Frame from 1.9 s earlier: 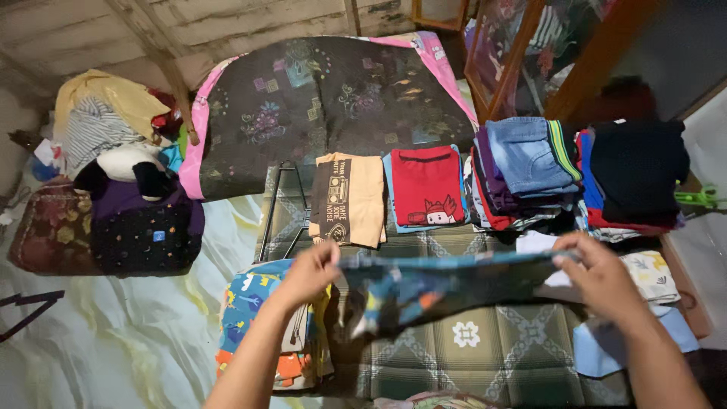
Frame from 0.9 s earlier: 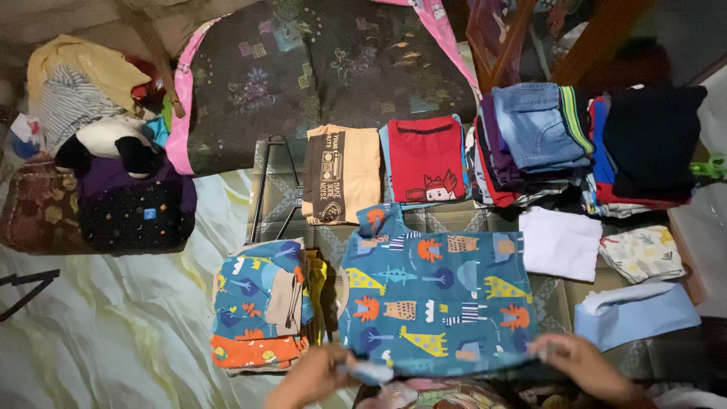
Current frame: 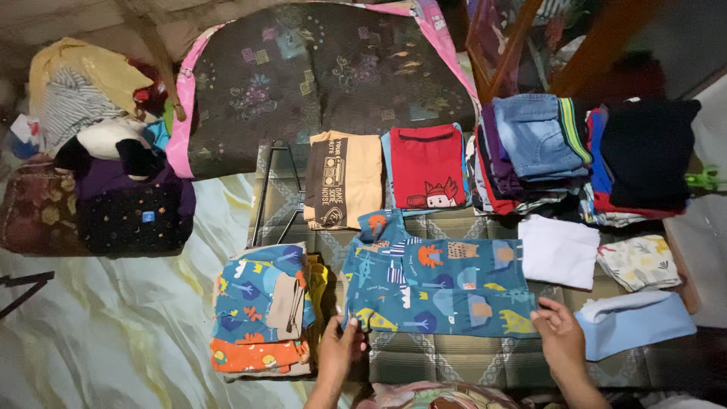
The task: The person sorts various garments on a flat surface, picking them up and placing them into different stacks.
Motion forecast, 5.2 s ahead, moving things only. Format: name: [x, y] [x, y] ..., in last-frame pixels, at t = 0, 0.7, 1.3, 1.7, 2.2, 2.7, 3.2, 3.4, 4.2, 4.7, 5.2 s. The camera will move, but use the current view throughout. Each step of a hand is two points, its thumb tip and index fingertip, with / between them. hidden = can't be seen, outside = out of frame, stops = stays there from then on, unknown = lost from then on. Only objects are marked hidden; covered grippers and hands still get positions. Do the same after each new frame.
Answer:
blue animal-print shirt: [437, 284] [438, 289] [443, 300] [446, 300] [450, 299] [450, 307] [442, 320] [442, 322] [443, 318] [434, 323] [435, 329]
left hand: [353, 321]/[354, 325] [350, 335]/[338, 325] [391, 343]/[388, 318] [402, 336]/[393, 301] [371, 235]/[363, 229] [361, 313]/[369, 311] [349, 323]/[356, 305] [381, 316]/[385, 297] [396, 349]/[384, 309] [381, 354]/[382, 340] [380, 357]/[380, 348]
right hand: [534, 316]/[540, 302] [534, 318]/[536, 307] [471, 352]/[470, 325] [498, 338]/[508, 305] [511, 261]/[512, 239] [543, 304]/[538, 287] [546, 311]/[538, 292] [516, 305]/[508, 289] [521, 304]/[528, 285] [526, 312]/[522, 302] [529, 316]/[522, 305]

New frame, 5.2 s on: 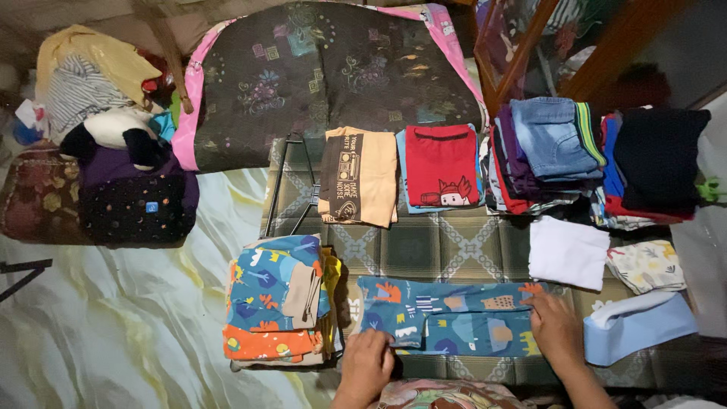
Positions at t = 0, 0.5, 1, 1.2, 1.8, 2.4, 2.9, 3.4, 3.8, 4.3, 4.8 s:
blue animal-print shirt: [452, 318] [451, 317] [435, 314] stops
blue animal-print pants with beige cuffs: [275, 284] [275, 284] [275, 284] [275, 284] [278, 283] [279, 276] [280, 256] [302, 248] [311, 224] [381, 218] [393, 303]
left hand: [389, 350]/[389, 341] [406, 324]/[396, 285] [410, 324]/[386, 279] [365, 322]/[349, 296] [249, 284]/[230, 276] [256, 292]/[256, 273] [184, 281]/[194, 268] [288, 245]/[296, 241] [278, 171]/[269, 125] [358, 215]/[359, 170] [288, 306]/[287, 277]
right hand: [534, 312]/[527, 302] [494, 325]/[495, 293] [515, 307]/[529, 277] [498, 308]/[509, 276] [332, 277]/[329, 274] [314, 266]/[321, 257] [361, 226]/[349, 211] [363, 228]/[347, 214] [360, 300]/[379, 289] [407, 280]/[415, 247] [466, 350]/[447, 325]

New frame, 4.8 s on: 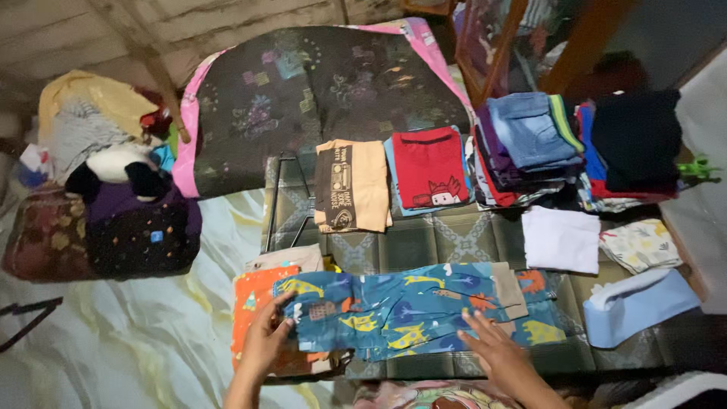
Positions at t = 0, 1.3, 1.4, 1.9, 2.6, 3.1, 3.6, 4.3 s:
blue animal-print pants with beige cuffs: [398, 310] [408, 312] [405, 312] [405, 312] [404, 310] [411, 295] [403, 297] [354, 311]
left hand: [295, 320]/[292, 291] [373, 333]/[378, 329] [376, 332]/[377, 327] [376, 339]/[377, 324] [386, 348]/[376, 325] [355, 322]/[348, 309] [315, 289]/[305, 272] [287, 330]/[277, 318]
right hand: [476, 356]/[455, 331] [507, 304]/[500, 301] [504, 315]/[495, 302] [499, 317]/[495, 304] [502, 313]/[491, 292] [521, 286]/[516, 270] [528, 280]/[523, 274] [444, 276]/[439, 263]

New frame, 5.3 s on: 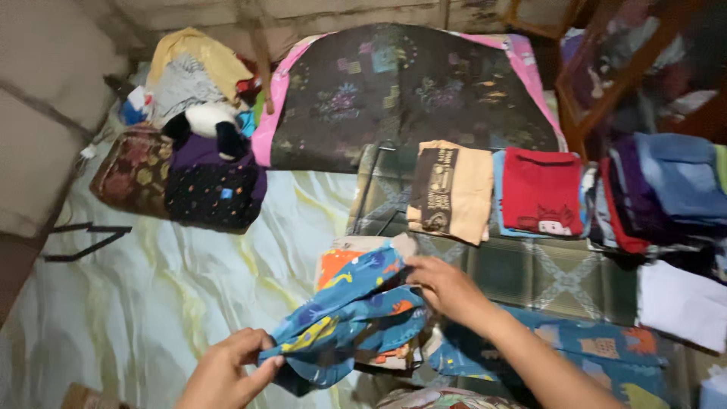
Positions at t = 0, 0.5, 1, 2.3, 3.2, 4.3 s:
blue animal-print pants with beige cuffs: [344, 312] [340, 310] [335, 311] [329, 242] [403, 298] [520, 334]
left hand: [274, 358]/[267, 349] [276, 362]/[266, 356] [267, 361]/[260, 351] [233, 256]/[222, 237] [363, 362]/[361, 348] [378, 301]/[412, 286]
right hand: [422, 288]/[412, 281] [406, 296]/[406, 287] [401, 295]/[395, 284] [467, 218]/[456, 194] [520, 316]/[526, 283] outside

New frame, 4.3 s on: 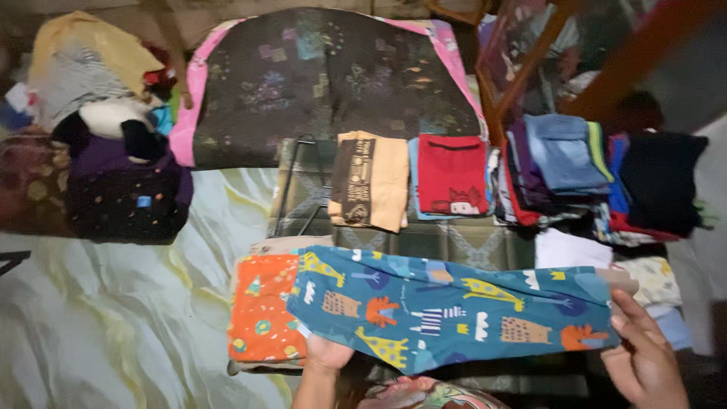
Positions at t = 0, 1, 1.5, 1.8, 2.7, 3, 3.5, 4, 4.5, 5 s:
blue animal-print pants with beige cuffs: [443, 311] [488, 343] [495, 345] [492, 340] [500, 336] [503, 337] [485, 336] [486, 337] [513, 339] [472, 333]
left hand: [307, 298]/[341, 279] [372, 327]/[359, 300] [403, 298]/[400, 290] [401, 290]/[395, 288] [484, 362]/[490, 325] [489, 370]/[493, 325] [385, 328]/[365, 301] [382, 323]/[379, 325] [398, 325]/[395, 317] [392, 321]/[396, 323]
right hand: [618, 321]/[614, 298] [628, 341]/[621, 322] [592, 306]/[591, 301] [588, 307]/[590, 308] [490, 305]/[491, 293] [493, 293]/[495, 283] [607, 322]/[631, 327] [603, 326]/[605, 330] [650, 328]/[648, 323] [429, 346]/[436, 324]

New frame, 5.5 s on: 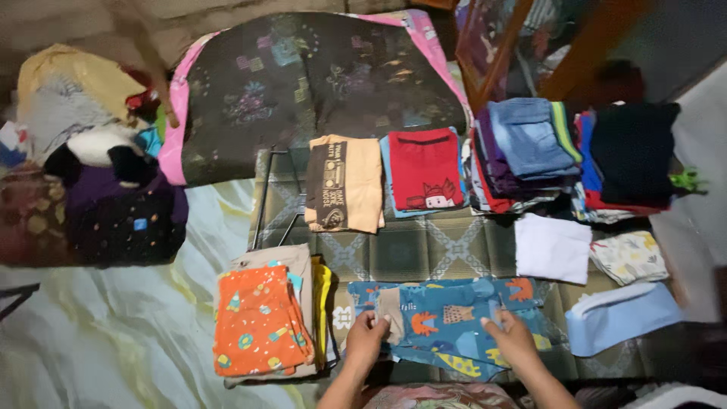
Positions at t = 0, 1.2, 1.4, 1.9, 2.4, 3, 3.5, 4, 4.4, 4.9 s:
blue animal-print shirt: [520, 304] [520, 304] [520, 304] [396, 319] [411, 315] [379, 317] [382, 317] stops
blue animal-print pants with beige cuffs: [445, 325] [478, 321] [479, 320] [484, 323] hidden hidden hidden hidden hidden hidden
left hand: [388, 318]/[384, 317] [432, 319]/[418, 302] [472, 329]/[466, 294] [479, 340]/[463, 286] [364, 307]/[385, 302] [362, 309]/[353, 291] [359, 313]/[356, 296] [360, 316]/[356, 305] [362, 313]/[359, 304] [358, 315]/[349, 305]
right hand: [486, 322]/[496, 320] [516, 314]/[521, 317] [522, 317]/[519, 318] [520, 322]/[510, 310] [401, 331]/[426, 291] [408, 319]/[398, 298] [404, 314]/[405, 278] [422, 354]/[417, 318] [392, 328]/[383, 293] [384, 314]/[385, 281]

